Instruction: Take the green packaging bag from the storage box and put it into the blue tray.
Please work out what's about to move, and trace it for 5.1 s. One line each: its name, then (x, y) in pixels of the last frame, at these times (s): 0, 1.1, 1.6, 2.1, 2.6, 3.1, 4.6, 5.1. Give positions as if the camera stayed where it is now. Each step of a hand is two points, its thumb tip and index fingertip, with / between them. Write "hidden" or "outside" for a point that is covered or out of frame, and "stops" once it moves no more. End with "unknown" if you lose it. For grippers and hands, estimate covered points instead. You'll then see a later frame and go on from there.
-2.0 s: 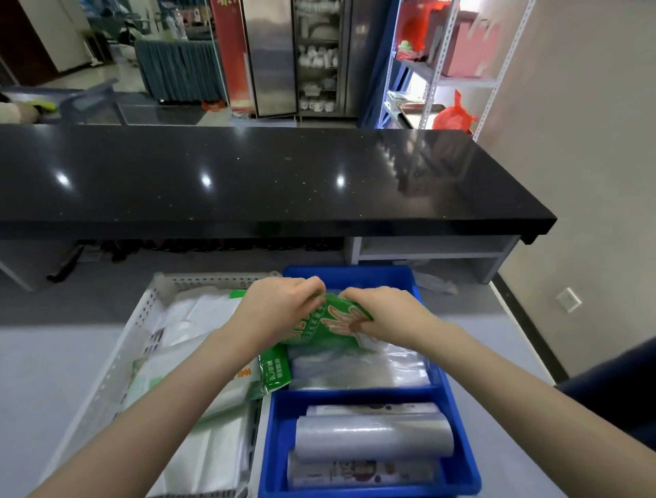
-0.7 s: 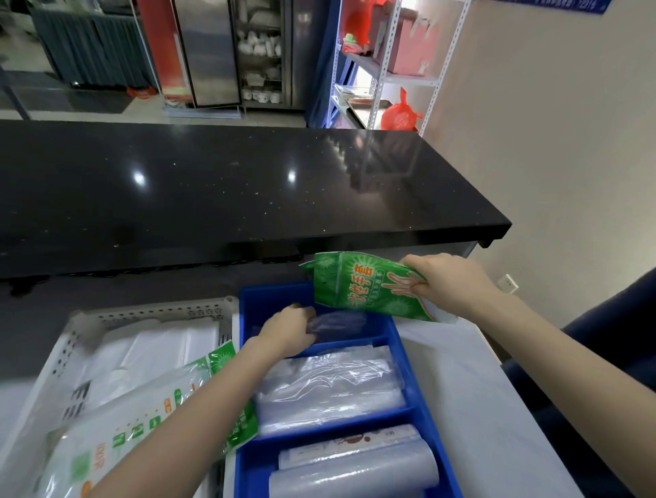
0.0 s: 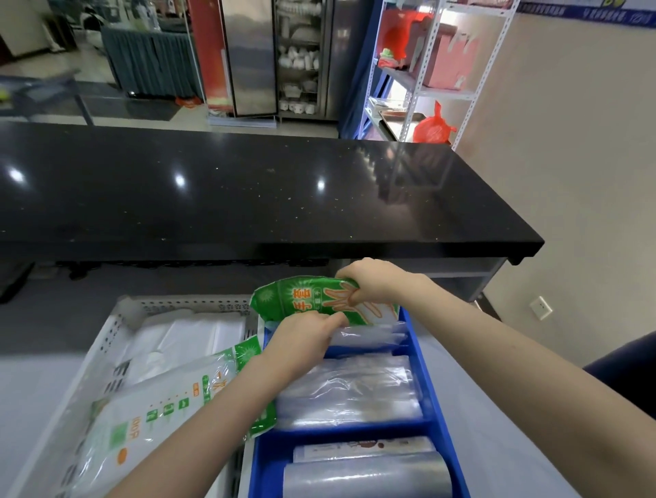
green glove packet: (323, 301) (331, 288) (329, 294) (330, 305) (330, 305) hidden (340, 322) (335, 316)
white and green glove packet: (164, 413) (164, 413) (164, 413) (188, 417) (218, 388) (353, 339) (349, 281) (328, 287)
left hand: (327, 329)/(343, 316) (322, 320)/(326, 294) (306, 318)/(304, 288) (190, 390)/(182, 361) (228, 363)/(220, 334) (336, 326)/(329, 307) (315, 337)/(330, 306) (319, 328)/(323, 298)
right hand: (346, 303)/(335, 287) (345, 311)/(345, 293) (359, 316)/(341, 293) (214, 397)/(205, 355) (234, 359)/(238, 342) (366, 327)/(360, 311) (348, 271)/(341, 263) (326, 290)/(329, 276)

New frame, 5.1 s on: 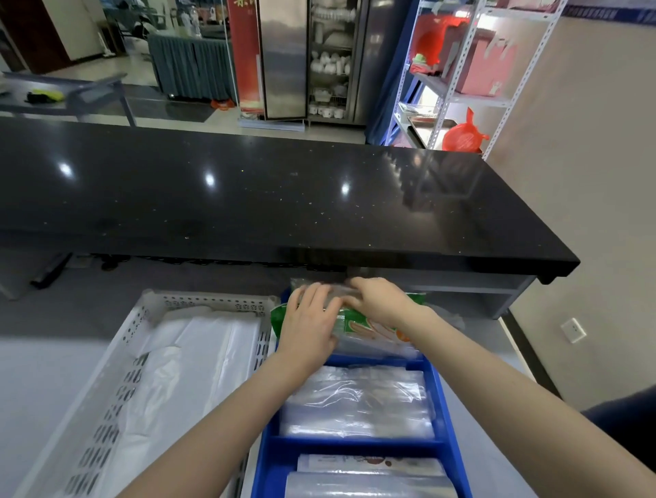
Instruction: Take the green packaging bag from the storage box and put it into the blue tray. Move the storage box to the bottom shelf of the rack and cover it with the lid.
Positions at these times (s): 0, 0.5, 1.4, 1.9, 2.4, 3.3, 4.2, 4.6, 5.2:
green glove packet: (348, 324) (346, 309) (352, 297) stops
left hand: (332, 335)/(338, 305) (336, 329)/(339, 284) (335, 354)/(336, 321) (168, 440)/(163, 406) outside unknown
right hand: (342, 297)/(346, 283) (350, 310)/(350, 287) (364, 348)/(362, 316) (234, 406)/(228, 382) outside outside outside outside outside

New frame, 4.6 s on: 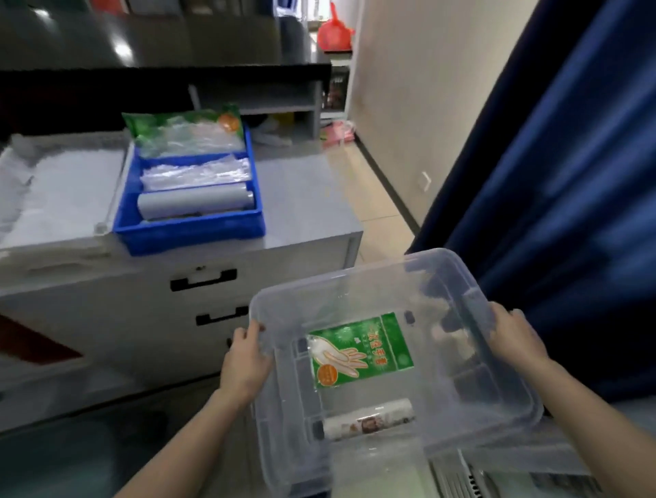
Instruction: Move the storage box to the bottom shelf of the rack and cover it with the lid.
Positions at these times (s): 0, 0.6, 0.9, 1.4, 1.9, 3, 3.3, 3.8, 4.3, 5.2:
clear plastic storage box: (384, 370) (497, 310) (481, 262) (421, 197) (382, 142) (285, 74) (256, 60) (226, 54) (230, 46) (245, 62)
green glove packet: (361, 350) (470, 287) (469, 246) (419, 182) (381, 129) (281, 61) (252, 48) (221, 42) (225, 34) (250, 49)
white labelled roll of bags: (368, 420) (463, 342) (463, 289) (421, 205) (389, 139) (296, 54) (269, 39) (229, 33) (222, 25) (232, 37)
left hand: (270, 348)/(264, 328) (408, 245)/(410, 230) (408, 208)/(411, 196) (370, 161)/(367, 153) (337, 112)/(335, 107) (252, 47)/(246, 44) (225, 34)/(218, 29) (190, 22)/(185, 19) (196, 8)/(195, 4) (234, 18)/(242, 17)
right hand: (492, 321)/(490, 315) (624, 276)/(624, 290) (594, 236)/(594, 244) (498, 160)/(495, 166) (437, 105)/(437, 111) (315, 38)/(312, 38) (284, 27)/(278, 25) (254, 22)/(251, 21) (258, 22)/(260, 22) (252, 41)/(258, 43)

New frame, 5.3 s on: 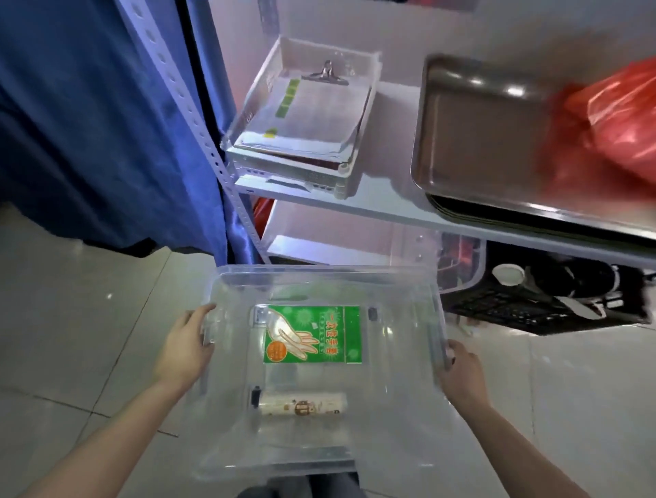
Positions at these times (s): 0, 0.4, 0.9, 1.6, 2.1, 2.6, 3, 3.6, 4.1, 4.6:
clear plastic storage box: (323, 366) (317, 350) (320, 340) (324, 337) stops
clear plastic lid: (443, 262) (443, 262) (443, 262) (443, 234) (425, 266) (377, 293) (322, 307) (323, 323) (334, 325) (329, 326)
white labelled roll of bags: (302, 404) (305, 375) (302, 376) hidden hidden hidden hidden hidden (297, 378) (297, 378)
left hand: (205, 347)/(213, 307) (249, 328)/(254, 306) (262, 316)/(265, 299) (361, 291)/(368, 274) (410, 314)/(425, 298) (375, 345)/(387, 343) (315, 364)/(327, 371) (285, 385)/(288, 367) (252, 343)/(250, 324) (256, 326)/(244, 315)
right hand: (440, 367)/(446, 345) (395, 370)/(402, 353) (388, 367)/(393, 353) (431, 284)/(456, 282) (428, 334)/(442, 327) (416, 409)/(417, 403) (408, 396)/(406, 387) (372, 380)/(386, 372) (385, 368)/(392, 361) (383, 355)/(399, 353)

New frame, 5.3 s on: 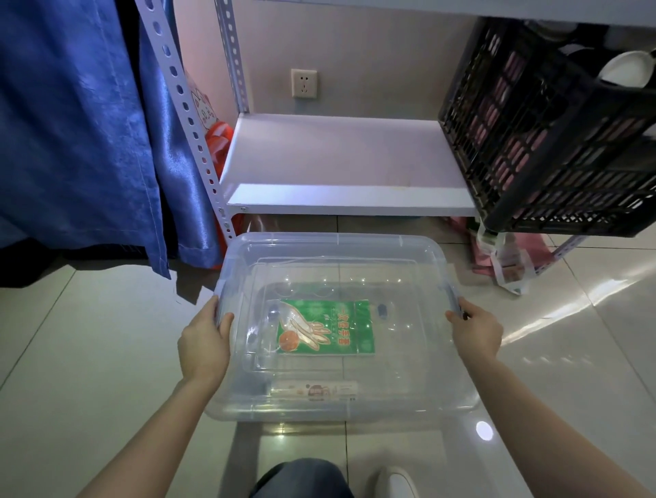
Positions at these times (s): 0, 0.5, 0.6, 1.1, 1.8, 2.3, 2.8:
clear plastic storage box: (340, 339) (340, 340) (339, 348) (361, 262) (359, 179) (356, 166) (362, 166)
clear plastic lid: (340, 320) (342, 327) (340, 332) (361, 232) (369, 108) (367, 84) (377, 67)
green glove packet: (326, 327) (326, 330) (326, 339) (341, 256) (346, 176) (346, 152) (351, 161)
white labelled roll of bags: (314, 390) (314, 394) (317, 403) (328, 332) (347, 210) (357, 172) (353, 165)
left hand: (227, 313)/(215, 301) (227, 341)/(212, 310) (222, 342)/(210, 312) (181, 240)/(159, 196) (242, 108)/(233, 78) (321, 106)/(309, 107) (325, 107)/(306, 90)
right hand: (450, 314)/(462, 301) (454, 338)/(465, 313) (459, 339)/(469, 315) (560, 253)/(577, 221) (520, 116)/(529, 94) (510, 78)/(505, 71) (447, 112)/(452, 88)

